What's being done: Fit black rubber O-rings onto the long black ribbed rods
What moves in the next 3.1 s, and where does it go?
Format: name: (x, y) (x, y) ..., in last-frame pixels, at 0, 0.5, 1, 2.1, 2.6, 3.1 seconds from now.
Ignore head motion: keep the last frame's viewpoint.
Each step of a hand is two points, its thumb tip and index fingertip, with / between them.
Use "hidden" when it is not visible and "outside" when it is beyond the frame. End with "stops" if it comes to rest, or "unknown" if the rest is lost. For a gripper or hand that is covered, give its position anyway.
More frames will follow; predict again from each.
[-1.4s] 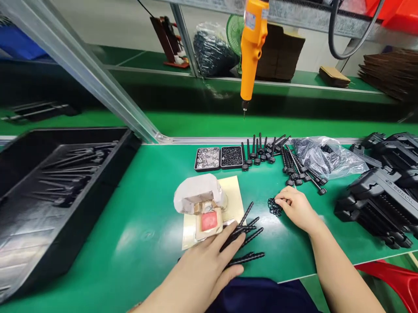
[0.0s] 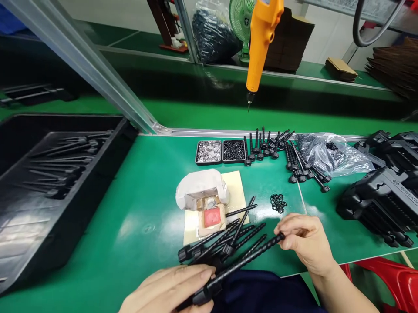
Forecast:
long black ribbed rod: (236, 268) (275, 239) (257, 210) (225, 258) (241, 253) (255, 249)
right hand: (277, 247)/(281, 230) (242, 281)/(251, 245) (251, 227)/(252, 209) (221, 268)/(223, 221) (237, 229)/(231, 221) (240, 226)/(225, 218)

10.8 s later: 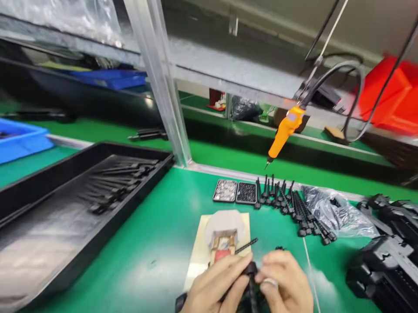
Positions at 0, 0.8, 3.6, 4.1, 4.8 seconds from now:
long black ribbed rod: (253, 291) outside hidden hidden hidden
black rubber O-ring: hidden hidden (303, 289) outside outside
left hand: (240, 278)/(254, 258) outside/(267, 308) unknown
right hand: (261, 289)/(254, 270) outside/(254, 300) (305, 298)/(304, 288) outside/(305, 308) outside

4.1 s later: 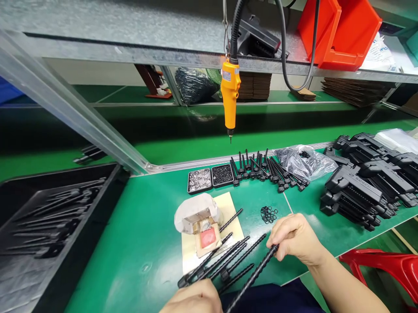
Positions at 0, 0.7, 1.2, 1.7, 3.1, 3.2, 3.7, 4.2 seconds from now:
long black ribbed rod: (250, 282) (236, 302) (248, 289) (245, 300) (233, 306) (236, 297) (272, 170) hidden
black rubber O-ring: (275, 248) (276, 259) outside hidden hidden hidden hidden hidden
right hand: (271, 266)/(274, 245) (279, 292)/(270, 257) outside/(228, 305) (226, 285)/(212, 286) (240, 275)/(215, 283) (240, 275)/(214, 283) (265, 165)/(272, 169) (273, 208)/(272, 206)

